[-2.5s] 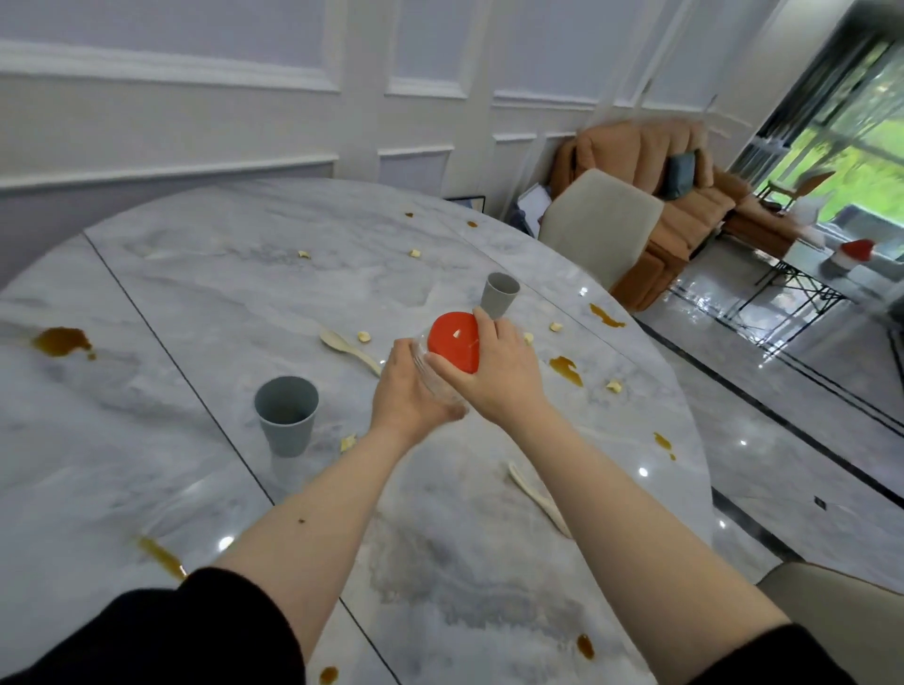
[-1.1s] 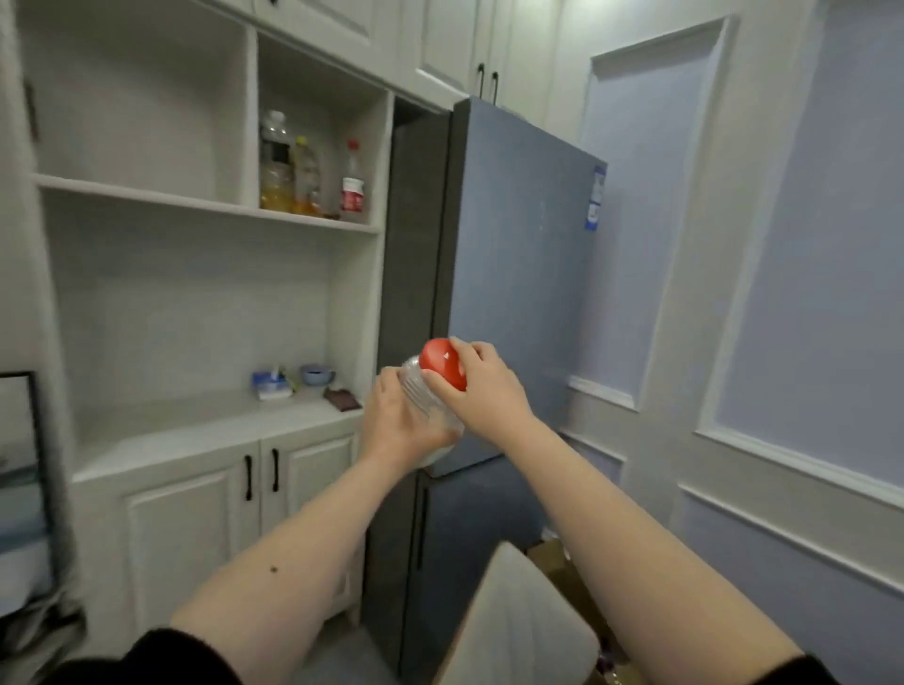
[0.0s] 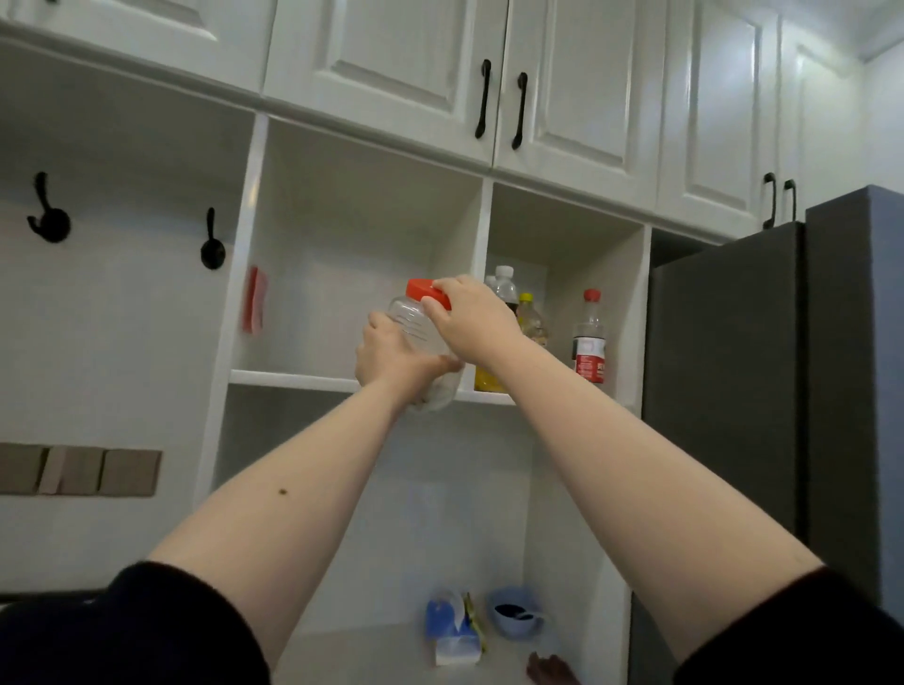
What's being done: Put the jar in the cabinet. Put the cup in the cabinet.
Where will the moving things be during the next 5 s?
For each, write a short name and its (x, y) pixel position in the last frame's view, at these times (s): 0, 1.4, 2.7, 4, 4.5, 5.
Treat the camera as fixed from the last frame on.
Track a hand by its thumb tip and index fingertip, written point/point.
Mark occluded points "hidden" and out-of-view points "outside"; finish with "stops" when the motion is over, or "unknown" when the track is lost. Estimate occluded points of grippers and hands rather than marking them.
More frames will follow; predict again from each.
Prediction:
left hand: (465, 356)/(393, 326) (433, 356)/(406, 345) outside unknown
right hand: (427, 294)/(435, 283) (455, 318)/(443, 310) unknown

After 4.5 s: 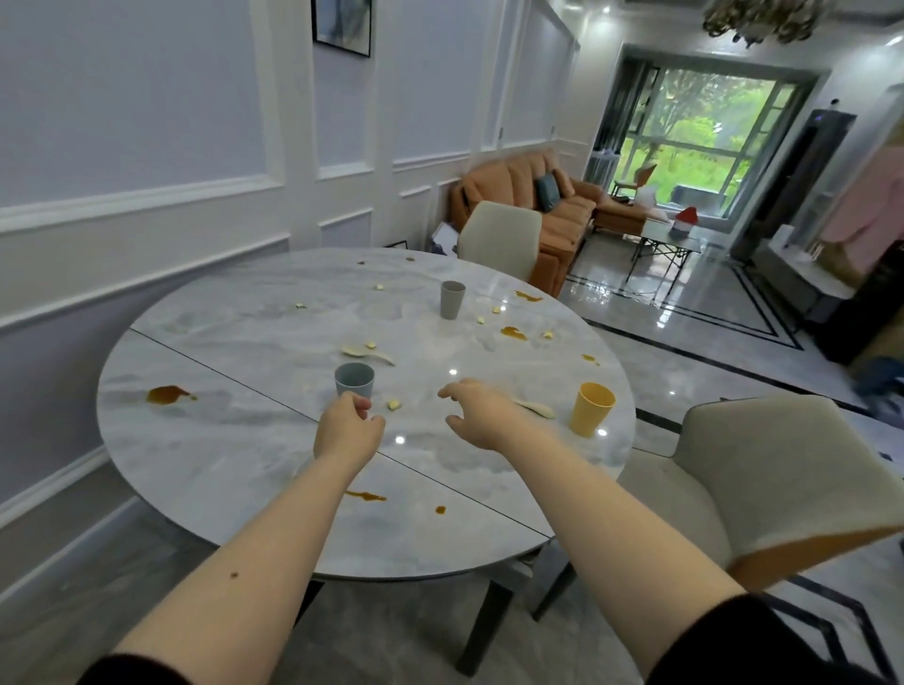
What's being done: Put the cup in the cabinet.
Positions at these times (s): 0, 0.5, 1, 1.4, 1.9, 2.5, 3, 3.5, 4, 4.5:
blue-gray cup: (355, 384) (354, 380) (351, 387) (354, 373) (356, 372) (374, 373) (437, 382) (478, 389) stops
cream plastic spoon: (366, 353) (366, 353) (366, 353) (365, 350) (373, 354) (399, 348) (461, 366) (503, 374) (492, 370) (495, 366)
cream plastic spoon: (533, 407) (533, 407) (533, 407) (533, 407) (533, 407) (533, 407) (533, 407) (533, 407) (513, 397) (528, 375)
left hand: (374, 415)/(368, 405) (377, 378)/(339, 359) (380, 372)/(338, 361) (376, 362)/(346, 349) (376, 365)/(350, 352) (399, 369)/(368, 355) (463, 382)/(433, 361) (508, 385)/(477, 368) stops
right hand: (450, 411)/(441, 389) (410, 363)/(408, 355) (398, 358)/(397, 356) (387, 356)/(382, 352) (392, 359)/(390, 361) (424, 332)/(419, 342) (476, 342)/(473, 350) (532, 394)/(526, 391) (534, 401)/(525, 396) (533, 382)/(530, 386)

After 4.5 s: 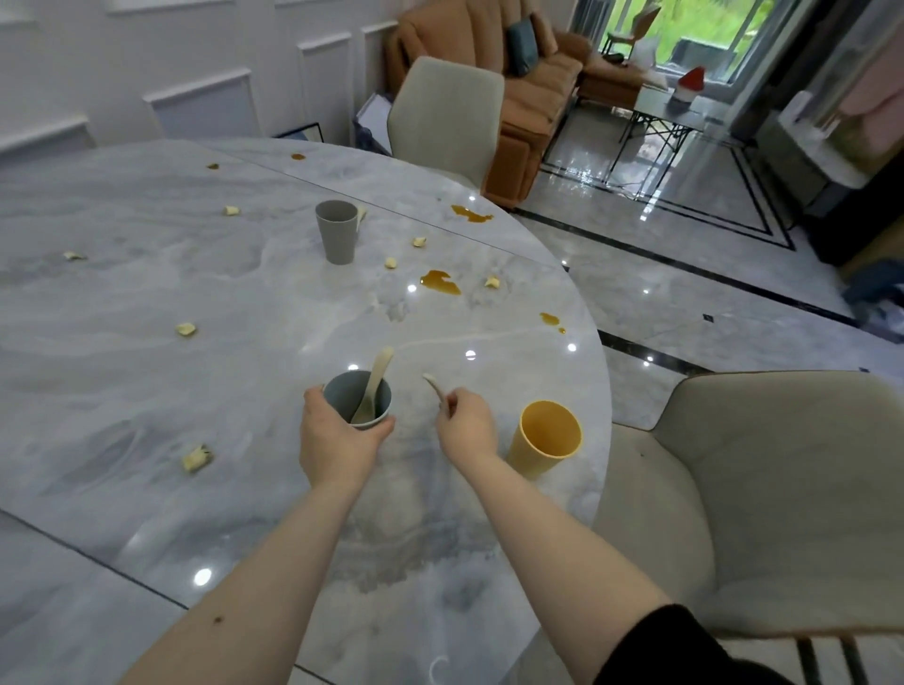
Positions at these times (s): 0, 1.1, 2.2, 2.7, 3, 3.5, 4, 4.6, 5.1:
blue-gray cup: (357, 403) (465, 438) (389, 427) outside outside hidden hidden hidden hidden
yellow cup: (544, 438) (544, 438) (479, 425) (177, 408) outside hidden hidden hidden hidden
cream plastic spoon: (373, 386) (485, 424) (407, 409) outside outside hidden hidden hidden hidden
cream plastic spoon: (438, 391) (553, 447) (473, 442) (158, 426) outside hidden hidden hidden hidden
left hand: (394, 415)/(333, 390) (496, 454)/(436, 409) (427, 437)/(362, 396) (53, 472)/outside outside unknown
right hand: (444, 404)/(441, 411) (551, 448)/(561, 431) (448, 440)/(510, 395) (122, 456)/(190, 349) outside unknown

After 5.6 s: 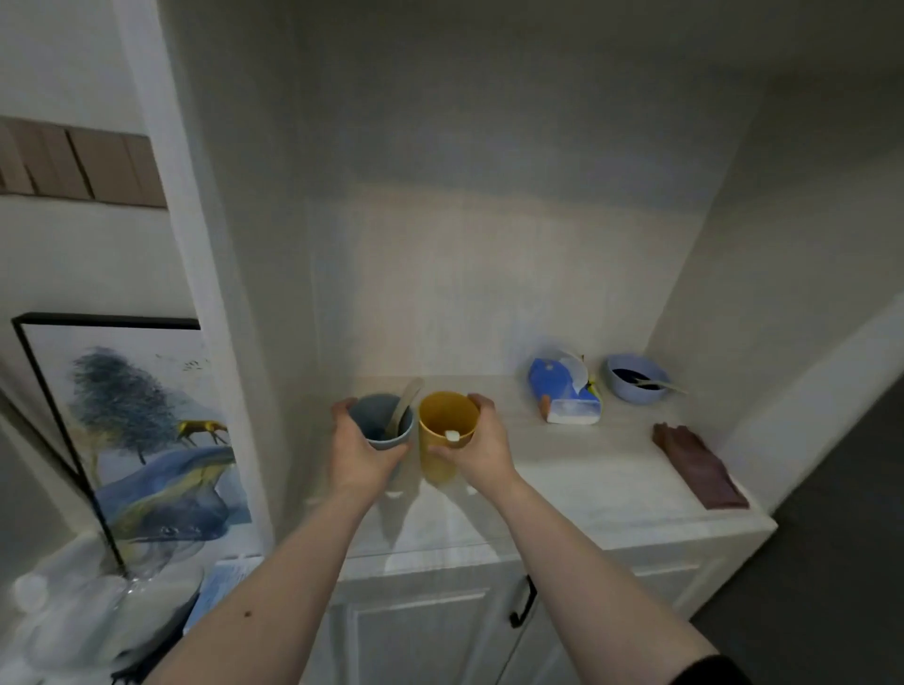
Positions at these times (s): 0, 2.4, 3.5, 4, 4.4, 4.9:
blue-gray cup: (381, 428) (350, 371) (350, 371) hidden hidden hidden
yellow cup: (446, 434) (392, 362) (392, 362) hidden hidden hidden
cream plastic spoon: (403, 407) (327, 333) hidden hidden hidden hidden
cream plastic spoon: (452, 436) (373, 342) hidden hidden hidden hidden
left hand: (421, 435)/(363, 399) (357, 442)/(338, 418) outside unknown
right hand: (426, 447)/(468, 393) (388, 430)/(406, 403) outside unknown

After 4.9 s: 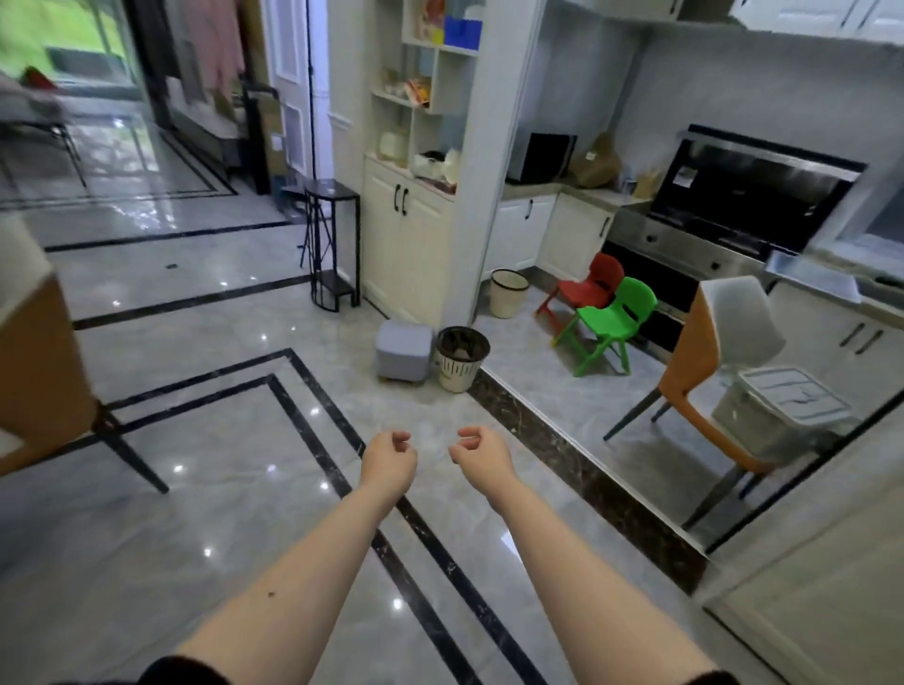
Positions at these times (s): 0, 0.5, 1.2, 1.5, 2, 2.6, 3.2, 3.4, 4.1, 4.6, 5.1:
left hand: (408, 445)/(407, 434) (306, 328)/(301, 325) (152, 246)/(152, 247) (137, 211)/(136, 213) (16, 172)/(15, 172) outside outside outside outside outside outside
right hand: (453, 447)/(458, 436) (352, 314)/(353, 308) (188, 233)/(187, 231) (168, 205)/(167, 205) (54, 167)/(49, 166) outside outside outside outside outside outside

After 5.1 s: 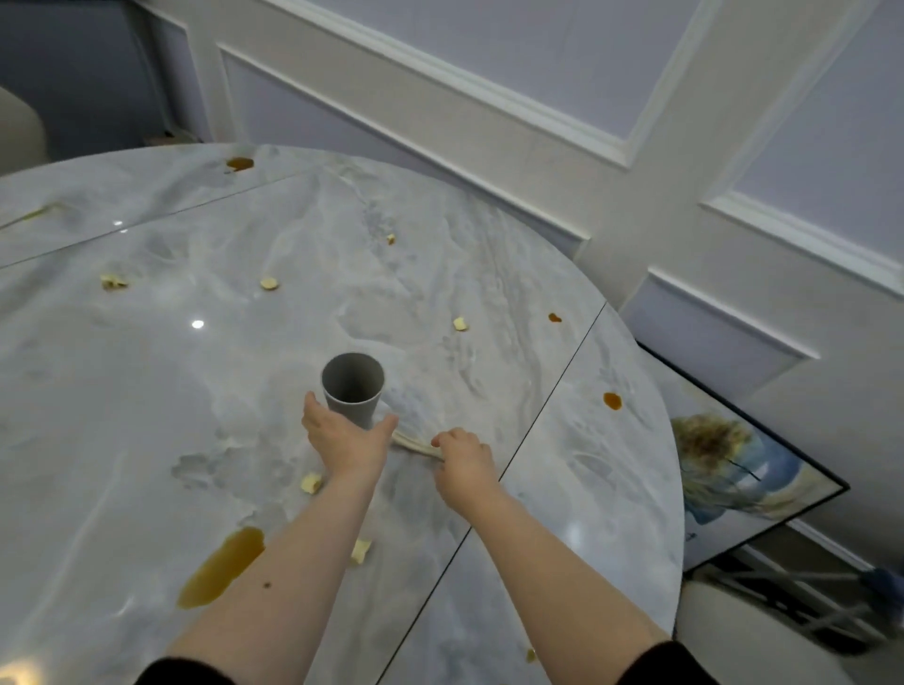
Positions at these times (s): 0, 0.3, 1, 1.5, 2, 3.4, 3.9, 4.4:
light gray cup: (353, 388) (353, 388) (355, 405) (310, 498) outside hidden hidden hidden
cream plastic spoon: (420, 446) (416, 446) (441, 401) (347, 524) outside hidden hidden hidden
left hand: (393, 413)/(310, 394) (390, 397)/(327, 380) (394, 423)/(334, 399) (382, 529)/(290, 503) outside unknown
right hand: (446, 459)/(436, 437) (450, 455)/(433, 441) (448, 409)/(441, 402) (359, 545)/(341, 546) unknown

